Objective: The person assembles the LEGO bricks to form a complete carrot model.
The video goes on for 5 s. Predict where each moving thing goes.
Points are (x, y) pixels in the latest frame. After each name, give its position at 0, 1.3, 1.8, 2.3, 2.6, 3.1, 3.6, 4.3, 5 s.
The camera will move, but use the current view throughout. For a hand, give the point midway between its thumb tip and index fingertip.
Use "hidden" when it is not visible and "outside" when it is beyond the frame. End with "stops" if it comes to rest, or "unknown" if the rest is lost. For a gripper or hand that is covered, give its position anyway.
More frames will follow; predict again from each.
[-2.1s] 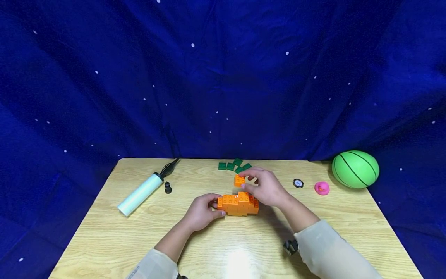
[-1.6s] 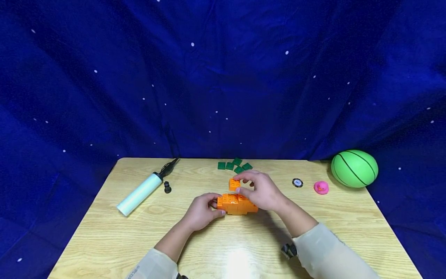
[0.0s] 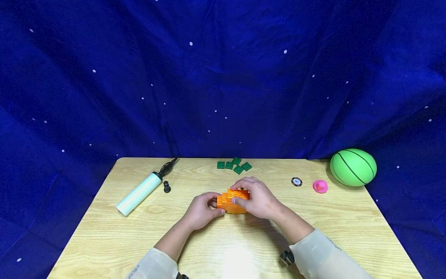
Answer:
right hand: (234, 192) (234, 194) (235, 189) (241, 178) (244, 174) (247, 172) (247, 169) (248, 167) (250, 173)

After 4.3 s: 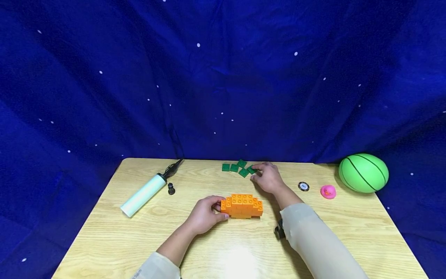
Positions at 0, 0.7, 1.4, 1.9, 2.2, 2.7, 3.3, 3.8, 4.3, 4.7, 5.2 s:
green square LEGO plate: (252, 170) (255, 174) (255, 179) (256, 183) (256, 187) (257, 190) (256, 193) (254, 198) stops
right hand: (253, 170) (255, 176) (257, 179) (257, 183) (258, 186) (260, 189) (258, 192) (256, 196) (255, 198) (255, 197) (257, 194)

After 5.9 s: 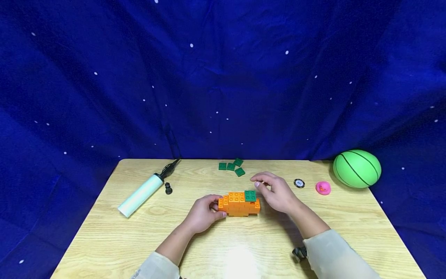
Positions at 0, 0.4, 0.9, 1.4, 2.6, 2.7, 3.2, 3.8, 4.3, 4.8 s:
green square LEGO plate: (240, 172) (240, 172) (240, 172) (240, 172) (246, 181) (246, 181) (246, 182) (247, 178) (244, 179) (240, 185)
right hand: (254, 180) (251, 180) (248, 178) (244, 175) (246, 182) (246, 182) (248, 180) (249, 176) (246, 178) (242, 182)

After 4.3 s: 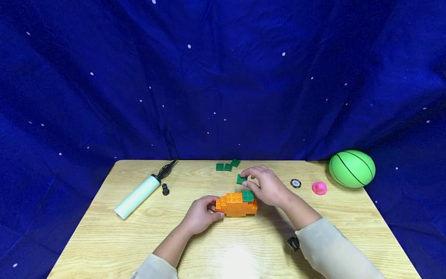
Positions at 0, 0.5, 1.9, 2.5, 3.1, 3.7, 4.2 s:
green square LEGO plate: (242, 180) (238, 185) (237, 196) stops
right hand: (244, 178) (240, 183) (237, 193) (238, 194) (239, 193) (242, 182) (243, 178)

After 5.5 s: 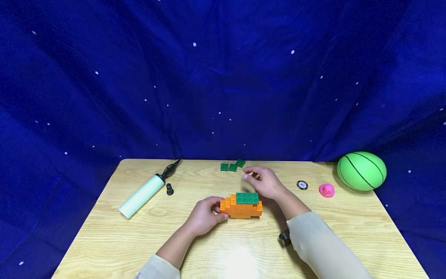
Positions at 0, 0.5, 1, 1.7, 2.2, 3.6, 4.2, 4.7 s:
green square LEGO plate: (240, 163) (240, 163) (240, 164) (244, 173) (247, 180) (259, 182) (259, 192) (259, 196)
right hand: (245, 172) (244, 170) (243, 167) (247, 175) (250, 180) (258, 180) (258, 189) (257, 193)

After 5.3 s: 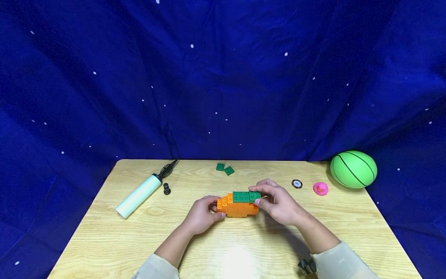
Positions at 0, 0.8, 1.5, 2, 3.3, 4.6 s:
green square LEGO plate: (220, 167) (220, 167) (220, 167) (220, 167) (220, 167) (219, 178)
left hand: (226, 203) (227, 204) (226, 205) (221, 199) (221, 172) (221, 180)
right hand: (253, 192) (253, 196) (260, 208) stops

